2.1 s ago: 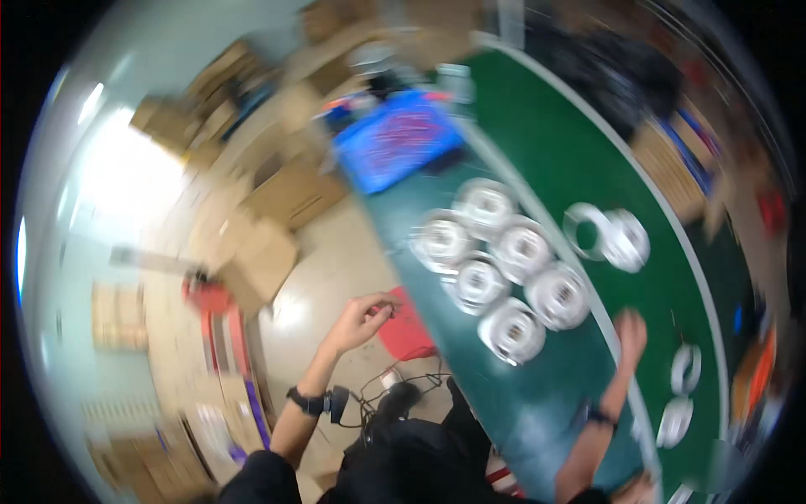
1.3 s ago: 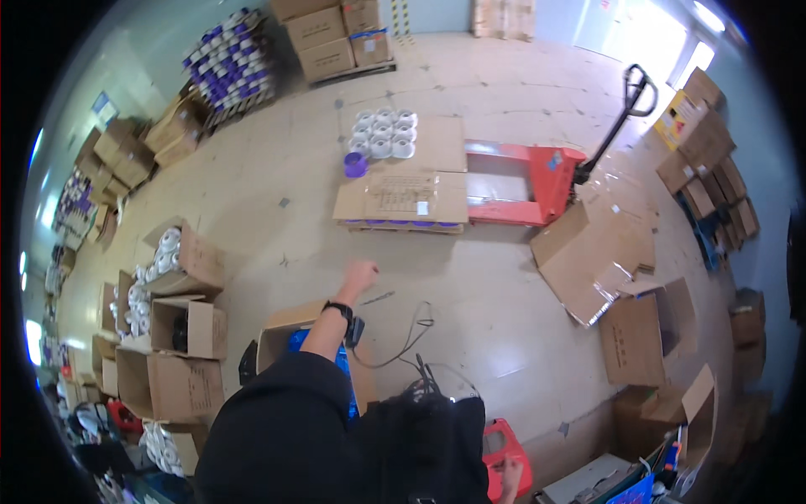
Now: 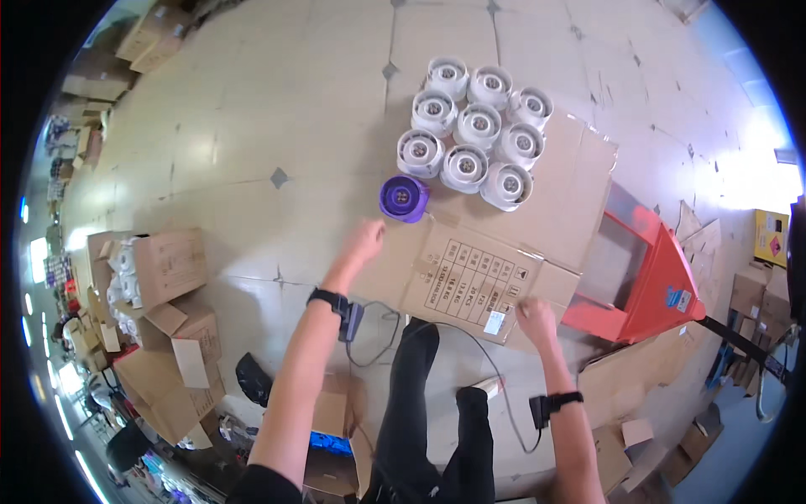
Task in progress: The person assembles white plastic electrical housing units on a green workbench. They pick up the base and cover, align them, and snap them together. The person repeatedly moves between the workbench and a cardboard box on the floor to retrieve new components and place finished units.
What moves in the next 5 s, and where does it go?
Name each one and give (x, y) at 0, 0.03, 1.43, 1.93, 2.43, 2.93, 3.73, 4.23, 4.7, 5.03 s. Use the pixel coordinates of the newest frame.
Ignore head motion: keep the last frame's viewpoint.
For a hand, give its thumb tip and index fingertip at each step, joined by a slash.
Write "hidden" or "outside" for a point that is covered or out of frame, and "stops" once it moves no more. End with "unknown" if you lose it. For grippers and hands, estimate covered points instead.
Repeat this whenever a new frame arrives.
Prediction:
white plastic housing base: (465, 169) (465, 169) (486, 213) (489, 231) (493, 229) (498, 232) (492, 320) (482, 478) outside outside
white plastic housing base: (506, 186) (506, 186) (533, 229) (533, 250) (535, 248) (540, 251) (535, 337) (521, 484) outside outside
white plastic ring cover with wire: (466, 165) (466, 165) (490, 209) (494, 230) (497, 228) (501, 231) (501, 344) outside outside outside
white plastic ring cover with wire: (510, 184) (510, 184) (535, 229) (537, 252) (539, 251) (542, 257) (537, 356) (509, 501) outside outside
white plastic housing unit: (479, 126) (479, 126) (479, 126) (474, 121) (471, 136) (471, 141) (445, 193) (473, 287) (591, 386) (573, 468)
white plastic housing unit: (519, 145) (519, 145) (519, 145) (525, 143) (520, 161) (523, 172) (484, 234) (483, 328) (561, 388) (548, 456)
left hand: (387, 231)/(389, 228) (391, 219)/(393, 216) (485, 142)/(482, 136) (512, 120)/(507, 117) (506, 144)/(501, 139) (505, 140)/(501, 141) (476, 214)/(471, 205) (489, 327)/(484, 306) (573, 400)/(584, 380) (575, 473)/(581, 464)
right hand: (526, 311)/(527, 311) (522, 290)/(524, 292) (511, 228)/(518, 236) (512, 250)/(516, 258) (513, 243)/(516, 253) (516, 246)/(518, 251) (514, 349)/(514, 354) (487, 500)/(493, 498) outside outside

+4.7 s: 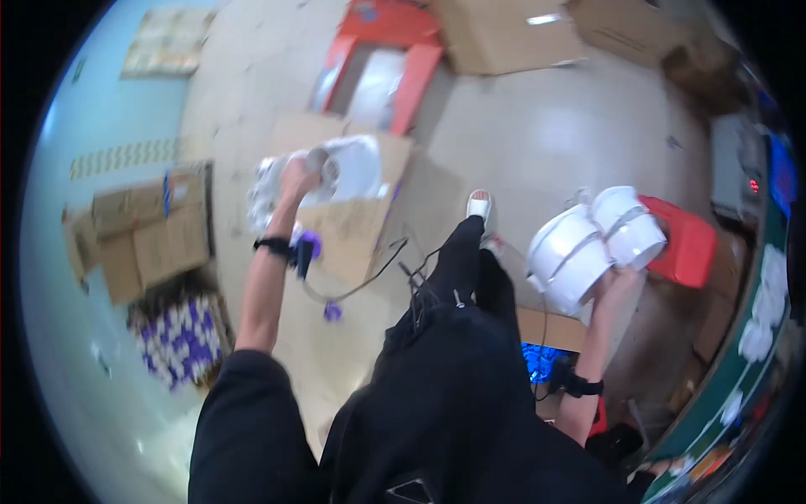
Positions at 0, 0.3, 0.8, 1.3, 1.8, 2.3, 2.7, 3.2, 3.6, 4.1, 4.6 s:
white plastic housing base: (559, 249) (628, 253) (650, 333) (666, 381) (695, 373) (712, 372) (707, 367) (698, 384) (687, 387) (708, 401) (731, 398)
white plastic housing base: (618, 214) (701, 263) (688, 386) (694, 419) (721, 395) (741, 380) stops
white plastic ring cover with wire: (583, 272) (655, 291) (663, 369) (678, 410) (710, 389) (727, 382) (717, 379) (708, 400) (696, 423) (685, 443) (703, 431)
white plastic ring cover with wire: (637, 241) (711, 297) (685, 409) (692, 436) (726, 403) (746, 385) stops
white plastic housing unit: (290, 180) (465, 102) (752, 191) (754, 370) (750, 342) (758, 352) stops
white plastic housing unit: (348, 169) (494, 129) (724, 220) (736, 368) (736, 339) (750, 358) stops
left hand: (314, 178)/(304, 175) (464, 98)/(459, 93) (742, 208)/(742, 209) (744, 370)/(744, 371) (745, 342)/(742, 344) (750, 372)/(750, 373) (729, 380)/(732, 369) (726, 385)/(724, 383) (715, 393)/(713, 382) (727, 409)/(730, 411) (745, 407)/(745, 417)
right hand: (602, 258)/(603, 251) (664, 282)/(669, 278) (676, 386)/(679, 386) (685, 422)/(683, 424) (716, 399)/(717, 398) (735, 387)/(739, 384) (718, 395)/(713, 392) (709, 417)/(707, 413) (702, 422)/(704, 411) (692, 439)/(696, 433) (708, 411)/(710, 410)

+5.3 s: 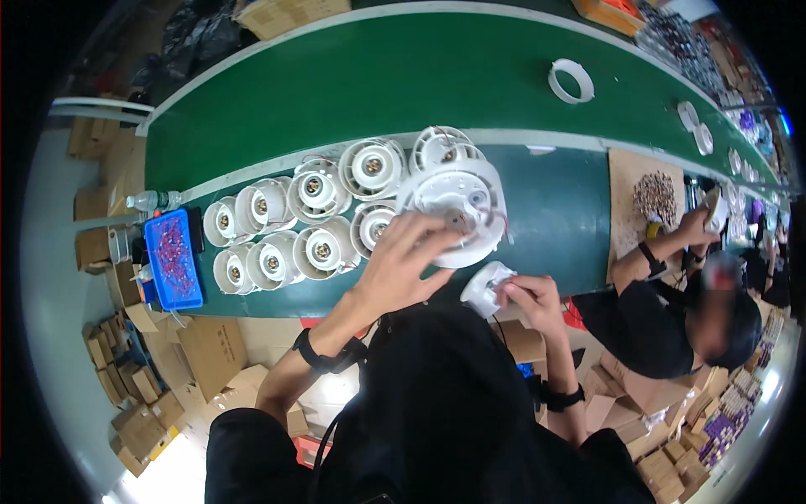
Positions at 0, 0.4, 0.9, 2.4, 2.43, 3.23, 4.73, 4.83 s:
white plastic housing base: (451, 212) (377, 102) (362, 98) (531, 68) stops
white plastic housing base: (443, 149) (443, 149) (443, 149) (443, 149) (443, 149) (443, 164) (487, 205) (492, 215)
white plastic ring cover with wire: (489, 289) (526, 201) (451, 56) (385, 93) (372, 93) (406, 86) stops
white plastic ring cover with wire: (451, 152) (451, 152) (451, 152) (451, 152) (451, 152) (453, 164) (537, 235) (536, 265)
left hand: (448, 264)/(454, 233) (344, 84)/(341, 93) (337, 102)/(334, 106) (341, 97)/(340, 91) (339, 97)/(338, 91) (442, 139)/(449, 139) (487, 203)/(497, 189) (489, 221)/(499, 209)
right hand: (508, 284)/(499, 289) (586, 190)/(573, 199) (495, 29)/(491, 37) (420, 82)/(412, 77) (404, 82)/(397, 78) (475, 153)/(477, 156) (540, 219)/(526, 216) (543, 242)/(530, 242)

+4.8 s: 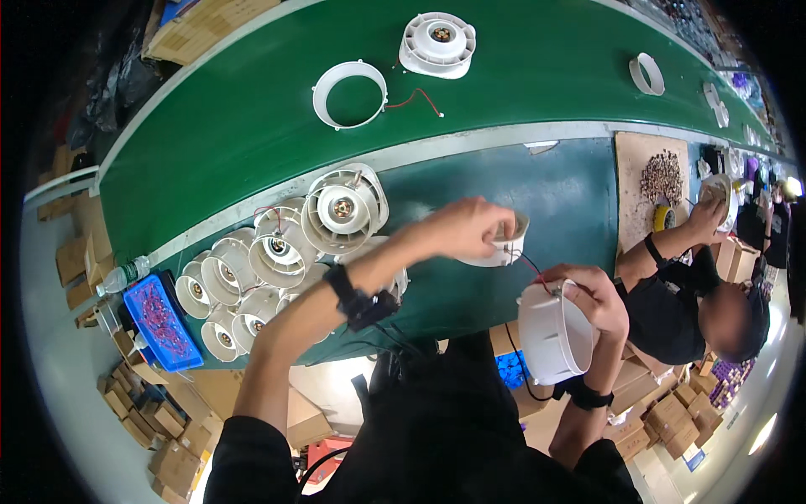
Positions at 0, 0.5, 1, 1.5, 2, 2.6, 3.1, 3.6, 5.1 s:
white plastic housing base: (494, 241) (465, 221) (469, 203) (502, 195) (273, 124) (286, 116) stops
white plastic ring cover with wire: (555, 333) (535, 294) (530, 268) (543, 313) (550, 291) (264, 215) (199, 168) hidden hidden
left hand: (493, 253)/(502, 236) (478, 267)/(479, 257) (480, 242)/(485, 211) (481, 163)/(485, 158) (242, 144)/(247, 135) (269, 203)/(276, 161) (210, 190)/(193, 182) (492, 401)/(506, 391) (503, 477)/(500, 474)
right hand: (560, 286)/(544, 284) (552, 282)/(545, 268) (536, 252)/(543, 230) (548, 279)/(549, 252) (542, 284)/(549, 288) (349, 178)/(337, 171) (521, 283)/(512, 278) (508, 408)/(504, 401) (428, 476)/(430, 471)

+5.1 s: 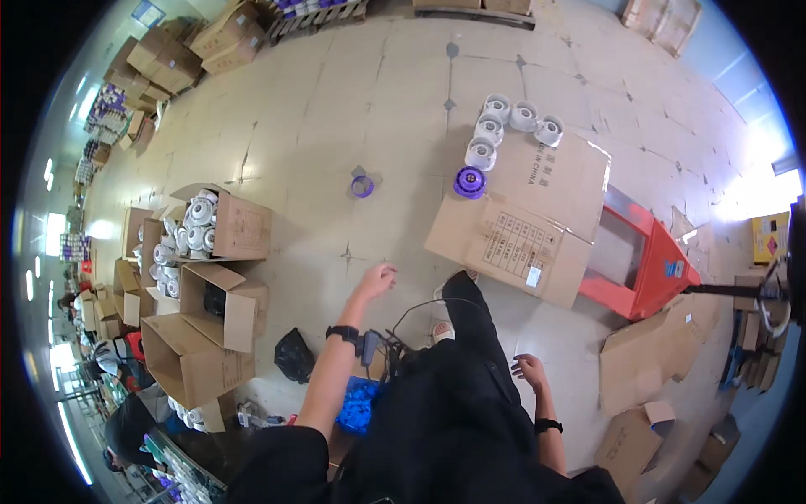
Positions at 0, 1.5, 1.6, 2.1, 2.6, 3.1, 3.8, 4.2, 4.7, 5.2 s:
white plastic housing unit: (480, 155) (480, 155) (480, 155) (480, 155) (480, 168) (465, 169) (501, 206) (538, 421) outside outside
purple plastic housing base: (470, 183) (470, 183) (470, 183) (470, 183) (466, 194) (470, 200) (497, 395) (421, 480) outside outside
purple plastic ring cover: (361, 186) (458, 176) (461, 177) (471, 173) (467, 191) (470, 202) (480, 403) (403, 473) outside outside
left hand: (391, 275)/(396, 272) (438, 195)/(442, 194) (444, 195)/(448, 195) (462, 178)/(465, 177) (467, 164)/(463, 164) (456, 158)/(452, 156) (514, 204)/(515, 197) (557, 414)/(559, 414) outside outside
right hand: (519, 360)/(513, 358) (470, 213)/(470, 212) (473, 208)/(474, 207) (484, 184)/(489, 180) (480, 192)/(482, 190) (483, 210)/(486, 207) (476, 414)/(485, 414) (392, 478)/(396, 480) outside outside

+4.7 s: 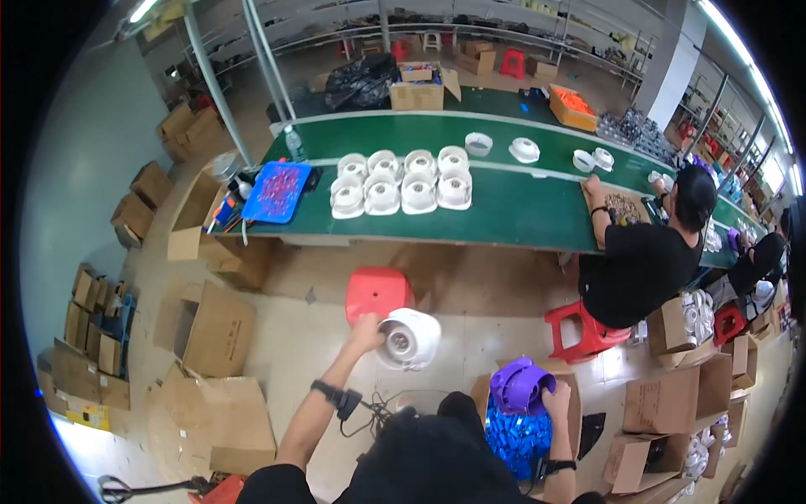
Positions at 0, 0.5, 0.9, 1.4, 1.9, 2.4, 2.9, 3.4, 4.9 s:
white plastic housing unit: (407, 339) (498, 179) (483, 176) (484, 176) (485, 176) (485, 176) hidden hidden hidden
purple plastic housing base: (515, 384) (520, 245) (492, 205) (481, 140) (448, 144) (450, 144) (414, 145) hidden hidden
purple plastic ring cover: (531, 391) (533, 267) (498, 227) (502, 157) (459, 144) (422, 146) hidden hidden hidden
left hand: (385, 332)/(387, 326) (485, 168)/(483, 168) (473, 169)/(469, 166) (412, 200)/(414, 199) (392, 372)/(393, 371) (406, 370)/(406, 363) (420, 425)/(421, 422) (464, 479)/(464, 478) outside
right hand: (547, 386)/(547, 384) (541, 263)/(542, 264) (509, 226)/(510, 228) (507, 155)/(508, 157) (468, 141)/(469, 146) (438, 136)/(445, 144) (429, 228)/(437, 233) (330, 384)/(336, 384) outside

